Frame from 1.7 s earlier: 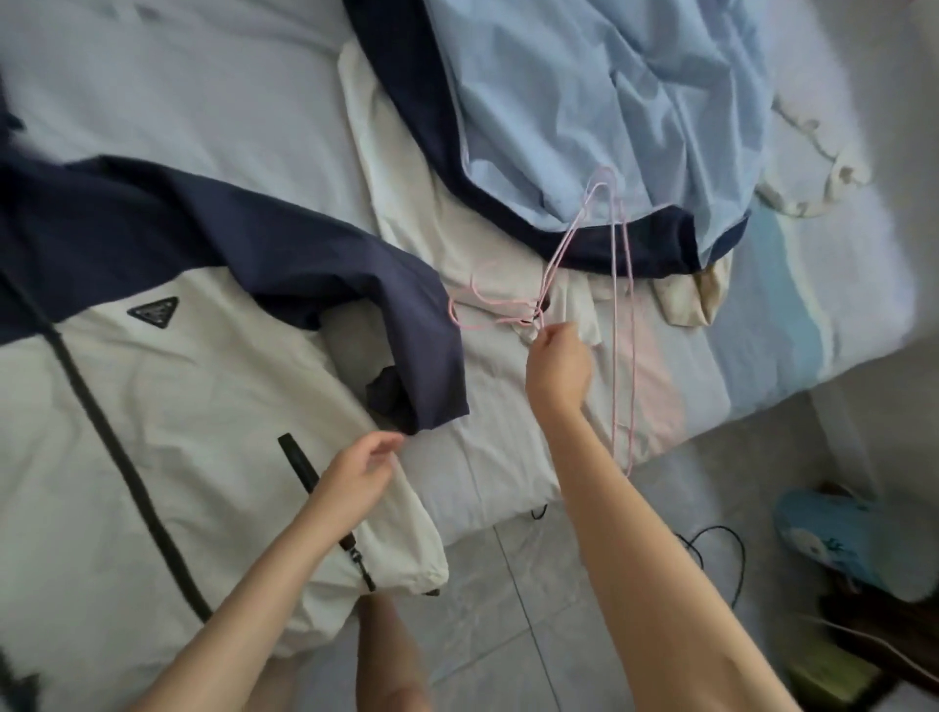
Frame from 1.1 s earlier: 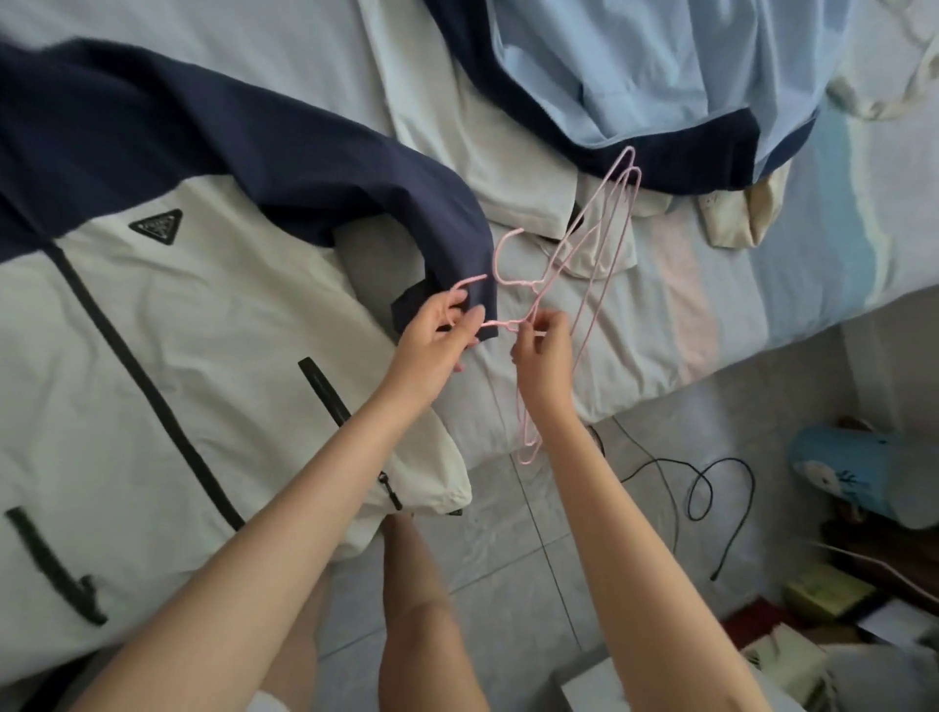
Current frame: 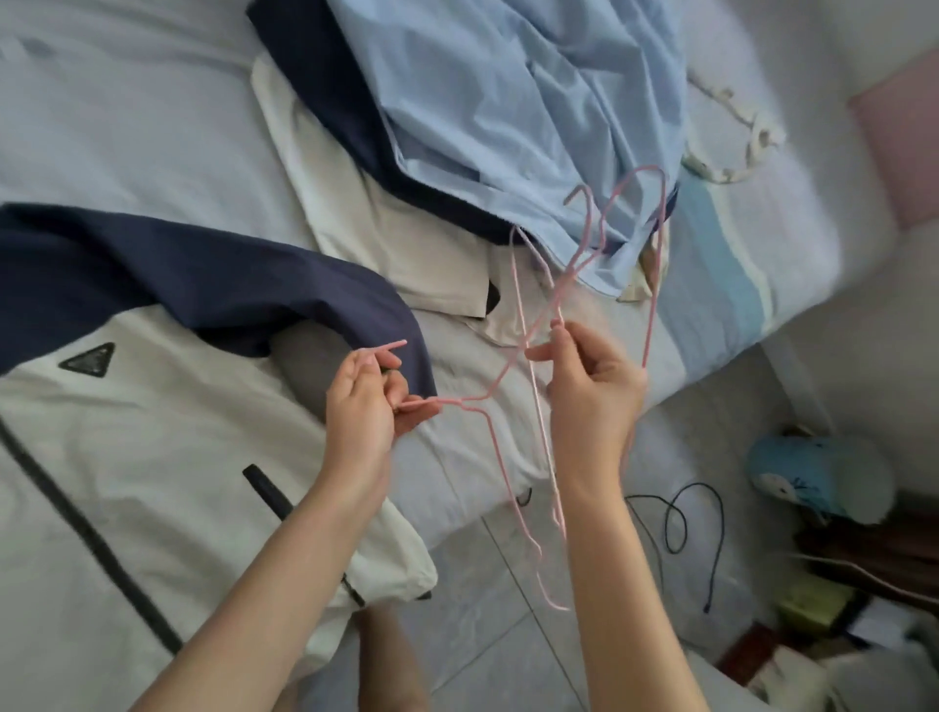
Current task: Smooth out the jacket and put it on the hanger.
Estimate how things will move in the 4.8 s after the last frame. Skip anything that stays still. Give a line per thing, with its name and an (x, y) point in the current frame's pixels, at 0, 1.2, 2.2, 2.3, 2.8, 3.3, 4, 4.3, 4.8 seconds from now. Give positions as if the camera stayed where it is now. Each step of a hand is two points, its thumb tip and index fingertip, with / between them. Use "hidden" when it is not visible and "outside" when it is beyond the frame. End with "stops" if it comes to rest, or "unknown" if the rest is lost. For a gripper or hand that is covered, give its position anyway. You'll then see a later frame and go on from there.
navy and cream hooded jacket: (117, 477) (117, 477) (117, 477) (117, 477) (149, 544) (131, 560) (120, 558) (52, 623) hidden
pink wire hanger: (536, 396) (325, 467) (130, 412) (126, 408) (203, 550) (130, 517) (139, 516) outside hidden
pink wire hanger: (550, 330) (494, 221) stops
left hand: (370, 352)/(401, 354) (152, 521)/(186, 522) outside outside (20, 470)/outside outside outside outside unknown
right hand: (560, 329)/(535, 343) (250, 516)/(257, 500) (57, 460)/(64, 452) (53, 465)/(59, 465) (147, 651)/(130, 653) (106, 507)/(121, 484) (146, 538)/(130, 527) outside unknown

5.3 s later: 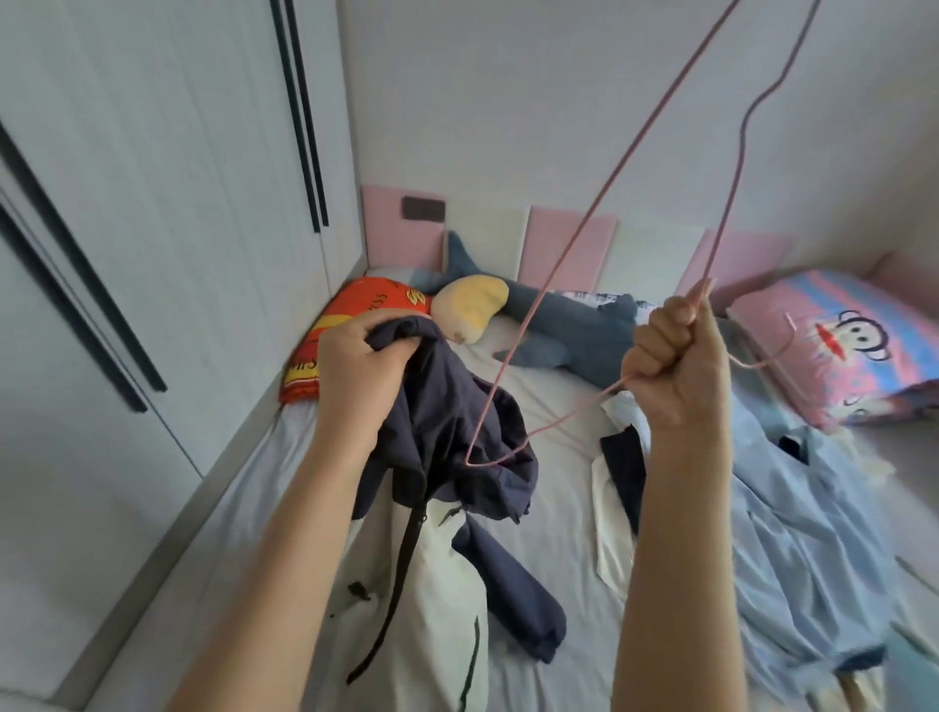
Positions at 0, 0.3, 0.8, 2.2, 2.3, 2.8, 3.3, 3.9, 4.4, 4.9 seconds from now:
navy and cream hooded jacket: (425, 521) (444, 514) (483, 545) (495, 551) (501, 546) (423, 527) (393, 510) (436, 602) (430, 600) (411, 604)
pink wire hanger: (660, 264) (620, 273) (568, 448) (591, 391) (588, 379) (493, 398) (544, 421) (560, 520) stops
left hand: (414, 339)/(427, 319) (440, 318)/(459, 301) (404, 336)/(407, 322) (420, 479)/(443, 456) (382, 400)/(373, 352) (206, 380)/(225, 362) (363, 372)/(377, 349) (375, 664)/(372, 632) (356, 612)/(304, 582) (284, 541)/(280, 553)
right hand: (707, 282)/(686, 322) (665, 306)/(639, 346) (618, 425)/(614, 473) (546, 339)/(556, 385) (531, 330)/(547, 381) (432, 324)/(434, 363) (527, 364)/(524, 378) (489, 644)/(508, 610) (462, 617)/(453, 564) (395, 495)/(396, 492)

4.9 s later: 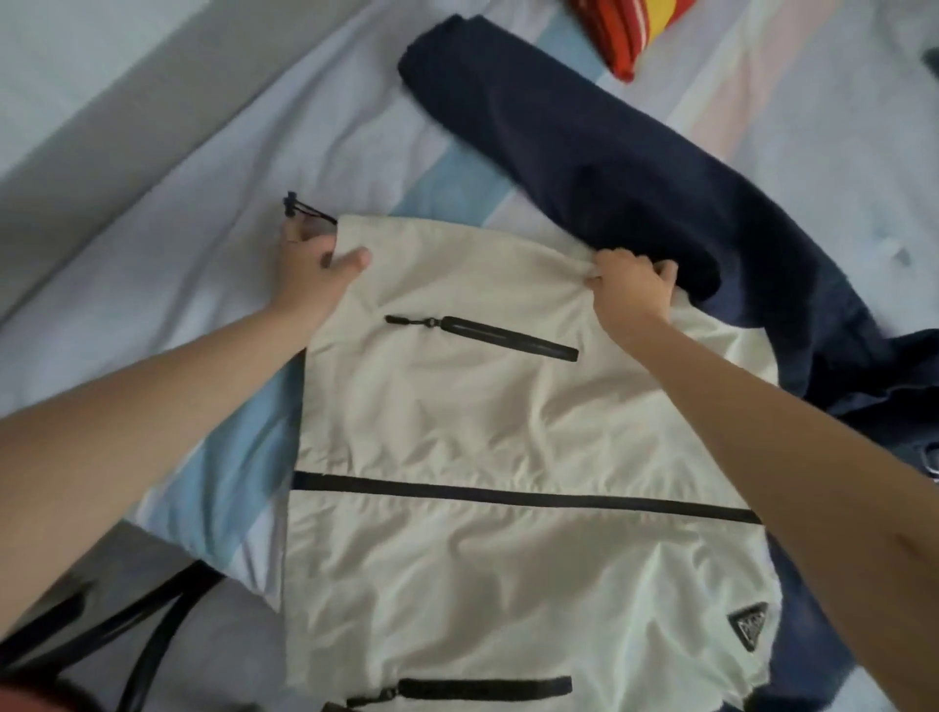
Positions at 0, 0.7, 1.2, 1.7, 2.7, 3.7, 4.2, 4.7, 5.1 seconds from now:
navy and cream hooded jacket: (558, 484) (565, 424) (576, 436) (558, 458) (593, 458) (631, 457) (637, 462) (632, 460) (657, 480)
pink wire hanger: (890, 484) (890, 484) (890, 484) (890, 484) (890, 484) (890, 484) (890, 484) (906, 479) outside
left hand: (367, 248)/(354, 268) (358, 258)/(322, 242) (332, 532)/(328, 517) (279, 625)/(279, 632) (673, 633)/(653, 502) (725, 593)/(687, 447) (720, 595)/(687, 448) (715, 591)/(682, 448) (721, 559)/(682, 464)
right hand: (607, 268)/(607, 262) (468, 397)/(441, 348) (545, 386)/(549, 324) (500, 615)/(512, 540) (751, 482)/(771, 492) (765, 478)/(762, 484) (828, 481)/(818, 497) (898, 505)/(904, 501) outside

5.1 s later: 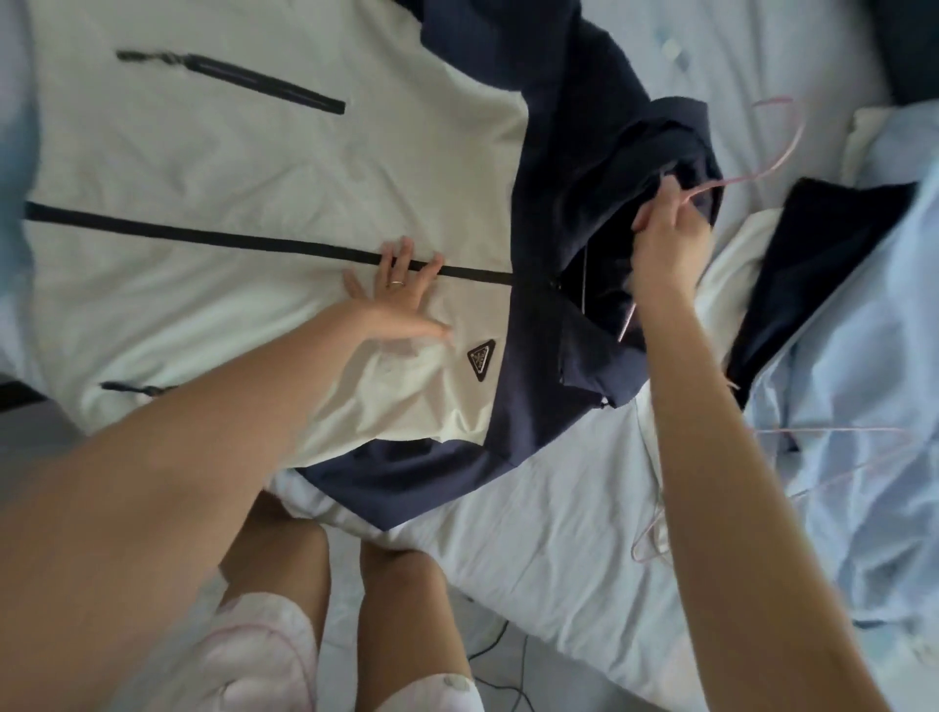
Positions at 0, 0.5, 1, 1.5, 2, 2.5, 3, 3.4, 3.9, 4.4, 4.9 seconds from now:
navy and cream hooded jacket: (374, 250) (85, 405) hidden hidden hidden hidden hidden hidden hidden hidden hidden
pink wire hanger: (646, 242) (590, 294) hidden hidden hidden hidden hidden hidden hidden hidden hidden
left hand: (455, 331)/(438, 257) (90, 220)/(161, 105) unknown
right hand: (671, 185)/(637, 229) (670, 156)/(555, 150) unknown

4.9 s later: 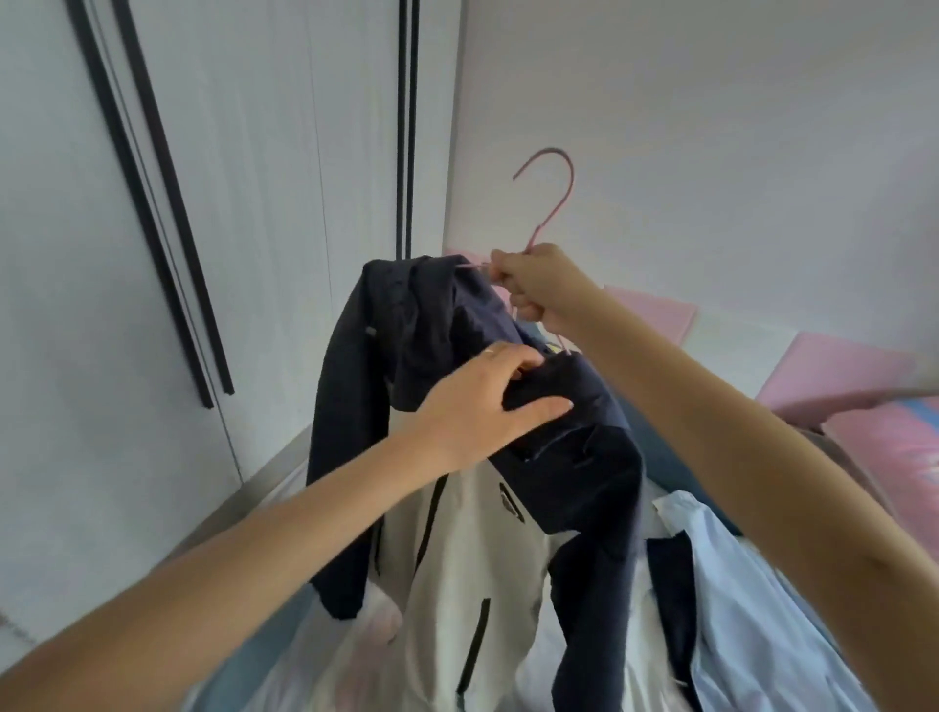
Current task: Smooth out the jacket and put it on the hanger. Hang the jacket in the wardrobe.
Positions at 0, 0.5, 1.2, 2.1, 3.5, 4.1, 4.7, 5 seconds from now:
navy and cream hooded jacket: (462, 506) (492, 523) (529, 527) (460, 507) (473, 543) (500, 498) (160, 385) (35, 392)
pink wire hanger: (514, 301) (521, 325) (581, 345) (570, 339) (524, 337) (498, 301) (154, 247) (94, 286)
white wardrobe door with black handle: (242, 206) (242, 206) (242, 206) (242, 206) (242, 206) (242, 206) (242, 206) (158, 62)
left hand: (565, 406)/(541, 367) (581, 415)/(579, 400) (423, 398)/(412, 359) (283, 299)/(314, 304) (398, 273)/(434, 266) (377, 271)/(390, 261) (132, 236)/(68, 253) (76, 271)/(24, 296)
right hand: (493, 260)/(495, 279) (504, 297)/(504, 321) (555, 292)/(566, 320) (543, 289)/(571, 319) (513, 296)/(515, 328) (464, 232)/(476, 274) (204, 151)/(193, 151) (147, 164)/(177, 157)

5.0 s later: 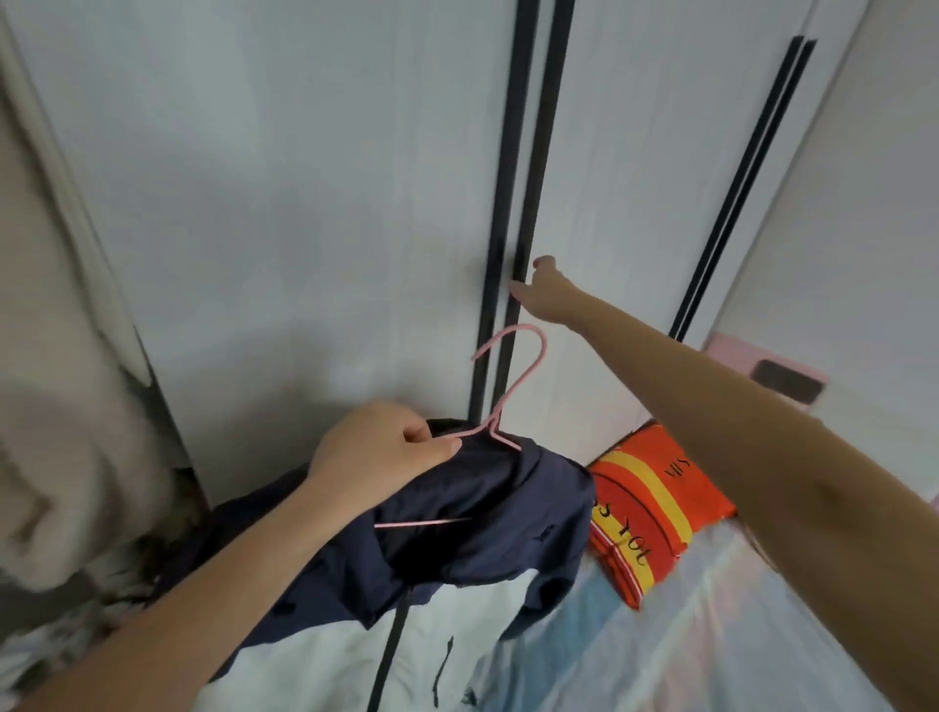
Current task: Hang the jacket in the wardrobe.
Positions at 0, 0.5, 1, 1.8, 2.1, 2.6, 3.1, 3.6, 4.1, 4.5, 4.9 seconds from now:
navy and cream hooded jacket: (403, 602) (487, 597) (717, 570) (830, 501) (849, 485) (789, 493) (821, 501) (806, 523) (778, 548) (763, 458) (707, 358)
pink wire hanger: (472, 458) (502, 429) (680, 412) (814, 375) (845, 356) (784, 330) (759, 334) (719, 355) (675, 395) (713, 281) (680, 154)
white wardrobe door with black handle: (631, 206) (673, 232) (819, 222) (859, 202) (900, 203) stops
white wardrobe door with black handle: (293, 220) (293, 220) (293, 220) (293, 220) (293, 220) (293, 220) (396, 296) (418, 315) (218, 489) (218, 489) hidden
left hand: (457, 431)/(413, 464) (491, 409)/(471, 435) (656, 392)/(668, 421) (793, 363)/(773, 382) (818, 342)/(817, 360) (728, 299)/(697, 299) (501, 370)/(493, 348) (562, 439)/(559, 455) (598, 557)/(537, 532) (693, 275)/(662, 240) (684, 114)/(671, 133)
right hand: (514, 276)/(536, 264) (540, 260)/(537, 257) (703, 301)/(701, 302) (863, 306)/(865, 292) (907, 327)/(890, 331) (851, 335)/(876, 355) (820, 331)/(862, 358) (772, 346)/(811, 368) (715, 380)/(750, 396) (796, 277)/(825, 296) (838, 199)/(847, 207)

